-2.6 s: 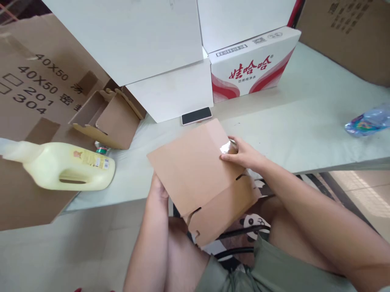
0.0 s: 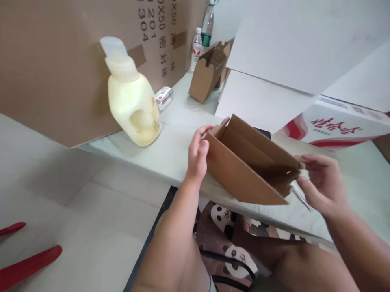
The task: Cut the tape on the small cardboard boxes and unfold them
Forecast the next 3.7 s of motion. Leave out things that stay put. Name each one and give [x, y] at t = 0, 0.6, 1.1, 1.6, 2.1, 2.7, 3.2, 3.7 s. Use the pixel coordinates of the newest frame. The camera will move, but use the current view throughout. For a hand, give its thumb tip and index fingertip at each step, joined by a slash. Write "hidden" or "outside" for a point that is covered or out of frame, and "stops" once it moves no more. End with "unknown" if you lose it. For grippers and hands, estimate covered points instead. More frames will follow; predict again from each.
small taped brown cardboard box: [251, 164] [248, 174] [244, 142] [240, 152] [226, 140] [231, 151] [229, 151] [232, 149]
white utility knife: [300, 197] [300, 197] [300, 197] [300, 197] [309, 178] [354, 178] [342, 176] [334, 179]
left hand: [206, 137]/[211, 134] [246, 145]/[251, 143] unknown
right hand: [289, 171]/[299, 157] [331, 191]/[294, 175] [316, 192]/[296, 165] [310, 173]/[279, 170] [311, 173]/[308, 174] [375, 175]/[348, 176] [376, 175]/[334, 170] [339, 173]/[325, 173]

